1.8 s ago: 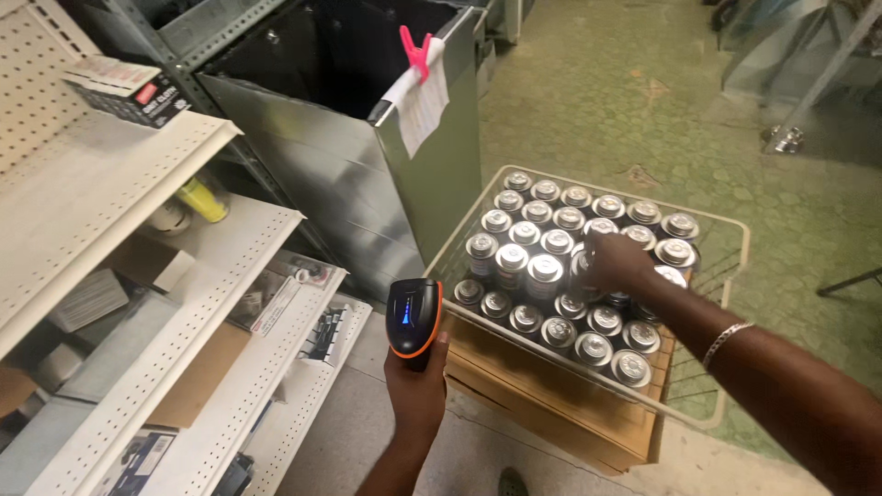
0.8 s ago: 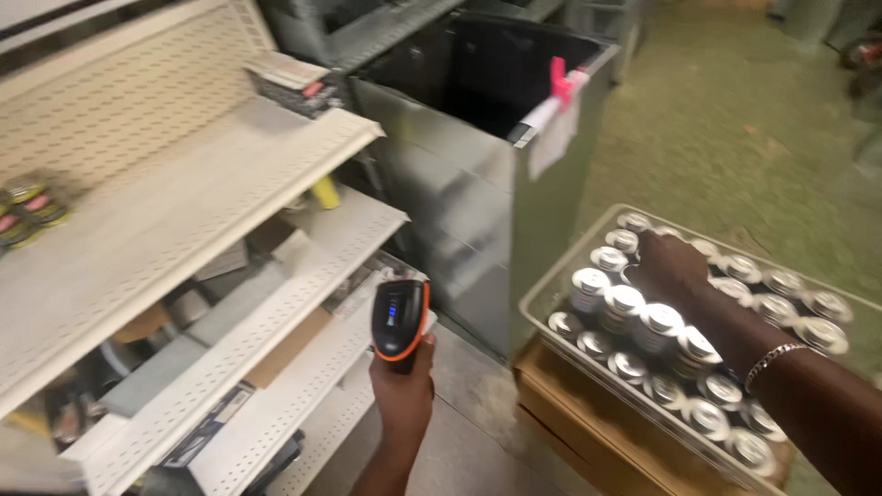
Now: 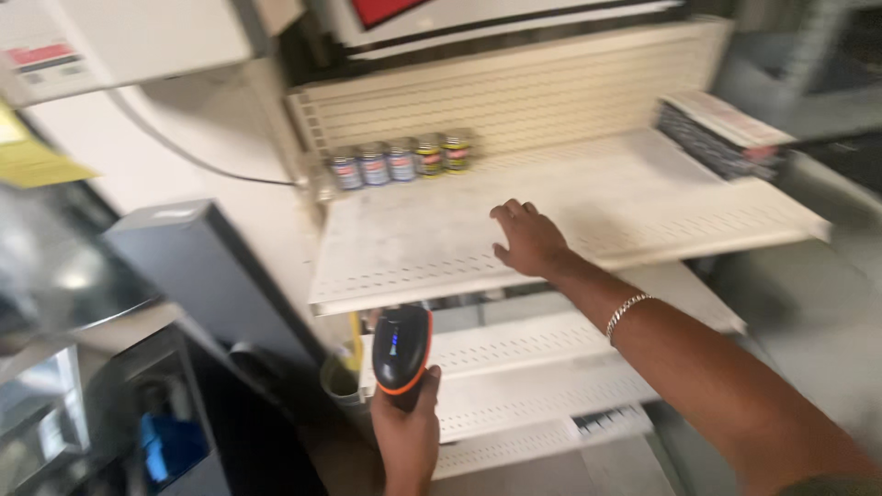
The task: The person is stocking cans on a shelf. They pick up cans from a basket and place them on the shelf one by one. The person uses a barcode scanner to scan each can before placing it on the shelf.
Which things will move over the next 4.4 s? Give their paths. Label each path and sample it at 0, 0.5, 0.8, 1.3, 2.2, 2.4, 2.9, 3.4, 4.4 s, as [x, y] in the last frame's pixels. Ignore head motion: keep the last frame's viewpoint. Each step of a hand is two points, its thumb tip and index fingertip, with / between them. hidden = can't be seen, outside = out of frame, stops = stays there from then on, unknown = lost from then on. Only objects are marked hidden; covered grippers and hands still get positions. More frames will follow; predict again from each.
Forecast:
black and orange barcode scanner: [401, 349] [375, 300] [379, 283] [409, 284] [638, 469] outside outside outside outside
yellow and black label can: [456, 152] [455, 151] [452, 152] [476, 159] [675, 391] [719, 421] outside outside hidden
left hand: [433, 369]/[426, 373] [405, 311]/[402, 317] [409, 291]/[401, 292] [434, 299]/[428, 303] [591, 487]/[597, 466] outside outside outside outside
right hand: [497, 247]/[493, 216] [453, 169]/[446, 137] [447, 159]/[440, 129] [472, 165]/[479, 144] [639, 370]/[678, 356] [677, 396]/[720, 378] outside outside outside

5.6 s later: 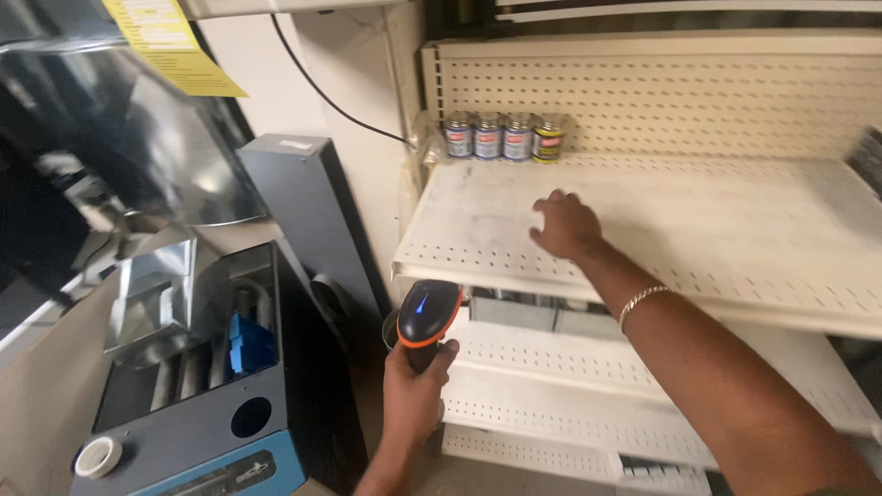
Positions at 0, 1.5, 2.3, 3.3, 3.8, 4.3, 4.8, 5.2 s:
black and orange barcode scanner: [429, 314] [531, 307] outside outside hidden outside outside [574, 450]
yellow and black label can: [549, 139] [619, 191] [783, 464] hidden hidden hidden hidden hidden
left hand: [453, 345]/[448, 348] [538, 339]/[531, 325] outside outside unknown
right hand: [531, 232]/[535, 211] [604, 171]/[627, 175] [750, 432]/[776, 416] unknown

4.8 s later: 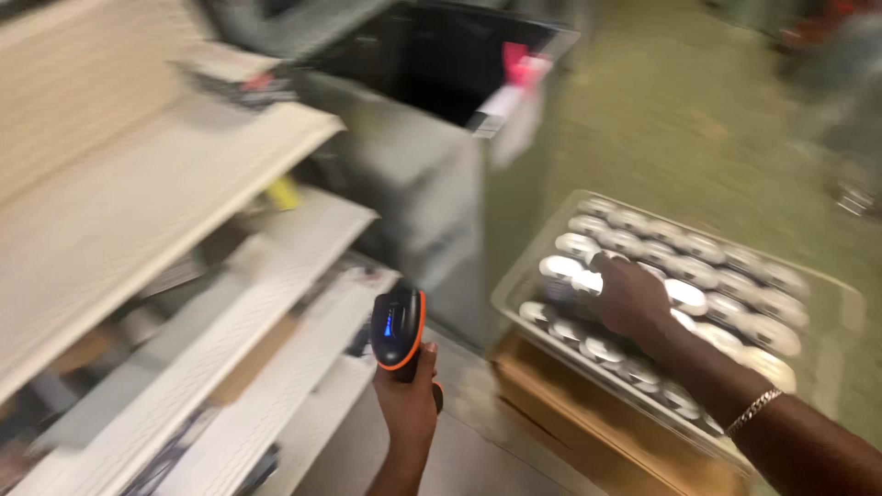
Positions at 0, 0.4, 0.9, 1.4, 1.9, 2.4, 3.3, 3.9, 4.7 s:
black and orange barcode scanner: [398, 329] [101, 472] outside outside outside [69, 430] [340, 363] [464, 334] [378, 347]
blue and white label can: outside outside outside outside outside [38, 309] [420, 273] [558, 297] [556, 302]
left hand: [429, 346]/[428, 354] [152, 463]/[153, 484] outside outside outside [63, 481]/[46, 476] [374, 386]/[367, 394] [495, 353]/[493, 364] [412, 360]/[410, 377]
right hand: [584, 293]/[595, 274] [281, 312]/[281, 290] outside outside outside outside/[28, 278] [409, 283]/[423, 245] [552, 312]/[547, 293] [509, 266]/[510, 242]

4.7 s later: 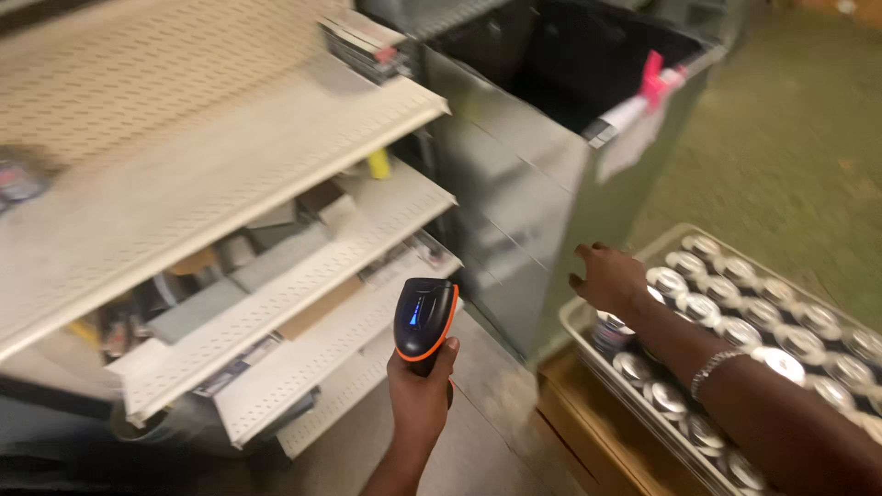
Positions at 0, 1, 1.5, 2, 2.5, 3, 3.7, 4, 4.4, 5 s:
black and orange barcode scanner: [425, 320] outside outside outside [70, 311] [176, 357] [320, 338] [460, 320] [539, 322] [434, 312]
blue and white label can: [16, 178] [16, 178] [11, 177] [22, 181] [87, 209] [175, 275] [457, 279] [656, 328] [639, 351] hidden
left hand: [453, 341]/[447, 355] outside outside outside [70, 343]/[56, 332] [146, 403]/[133, 396] [343, 361]/[337, 362] [482, 346]/[470, 355] [563, 348]/[555, 338] [460, 334]/[449, 344]
right hand: [571, 277]/[578, 254] [75, 269]/[68, 251] [18, 199]/outside [3, 187]/outside [37, 214]/[64, 187] [133, 287]/[161, 250] [449, 293]/[458, 253] [645, 337]/[649, 302] [634, 354]/[641, 337] [566, 287]/[580, 256]

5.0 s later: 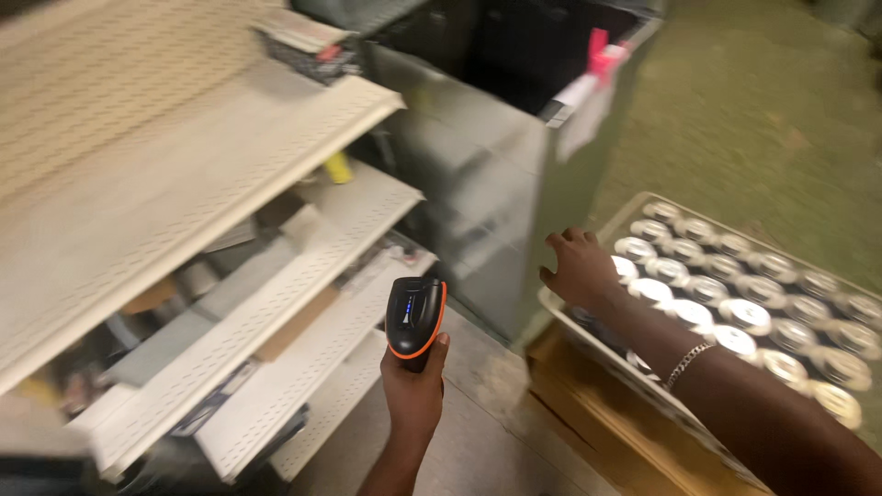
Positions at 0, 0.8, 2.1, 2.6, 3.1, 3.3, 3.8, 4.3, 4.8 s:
black and orange barcode scanner: [415, 317] outside outside [83, 389] [214, 378] [258, 362] [331, 343] [453, 316] [470, 318]
blue and white label can: outside outside outside [26, 300] [174, 303] [229, 287] [472, 262] [693, 330] [664, 343]
left hand: [444, 336]/[434, 347] outside outside [75, 435]/[51, 432] [188, 426]/[173, 416] [232, 409]/[222, 399] [367, 357]/[359, 365] [488, 337]/[485, 338] [506, 336]/[502, 341]
right hand: [540, 272]/[549, 240] [69, 313]/[56, 289] outside outside/[24, 273] [164, 298]/[180, 276] [224, 284]/[235, 255] [468, 269]/[468, 232] [676, 331]/[686, 306] [650, 344]/[653, 314]

